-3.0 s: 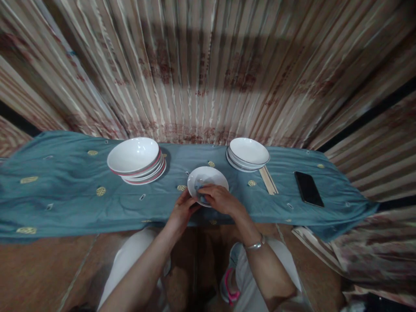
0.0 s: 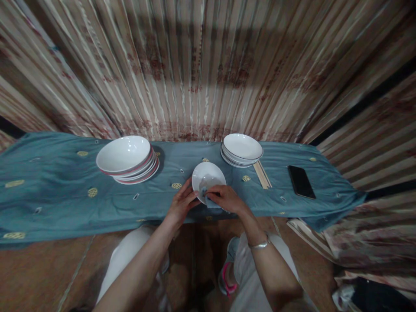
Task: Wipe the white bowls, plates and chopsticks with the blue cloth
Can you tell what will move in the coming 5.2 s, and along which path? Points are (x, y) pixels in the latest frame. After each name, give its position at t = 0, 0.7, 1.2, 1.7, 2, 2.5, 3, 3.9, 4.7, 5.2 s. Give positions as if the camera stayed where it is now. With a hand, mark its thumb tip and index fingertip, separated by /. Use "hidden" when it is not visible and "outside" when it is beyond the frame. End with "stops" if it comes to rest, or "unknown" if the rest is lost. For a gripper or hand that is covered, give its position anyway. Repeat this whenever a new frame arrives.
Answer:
blue cloth: (210, 198) (206, 197) (204, 192) (201, 182) (201, 177) (208, 175) (214, 179) (209, 199) (202, 188) (204, 179)
right hand: (208, 195)/(203, 197) (202, 190)/(197, 191) (202, 186)/(194, 181) (202, 184)/(196, 169) (202, 183)/(200, 166) (208, 184)/(205, 171) (212, 184)/(208, 180) (206, 190)/(201, 195) (202, 186)/(194, 179) (206, 185)/(198, 177)

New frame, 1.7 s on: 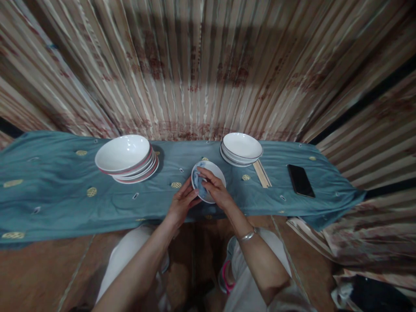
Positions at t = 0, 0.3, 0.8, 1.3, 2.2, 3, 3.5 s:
blue cloth: (201, 181) (201, 176) (208, 174) (214, 178) (209, 198) (202, 187) (203, 178)
right hand: (202, 183)/(196, 168) (202, 182)/(199, 166) (208, 184)/(204, 170) (212, 183)/(208, 180) (206, 189)/(201, 194) (202, 185)/(194, 178) (206, 184)/(198, 176)

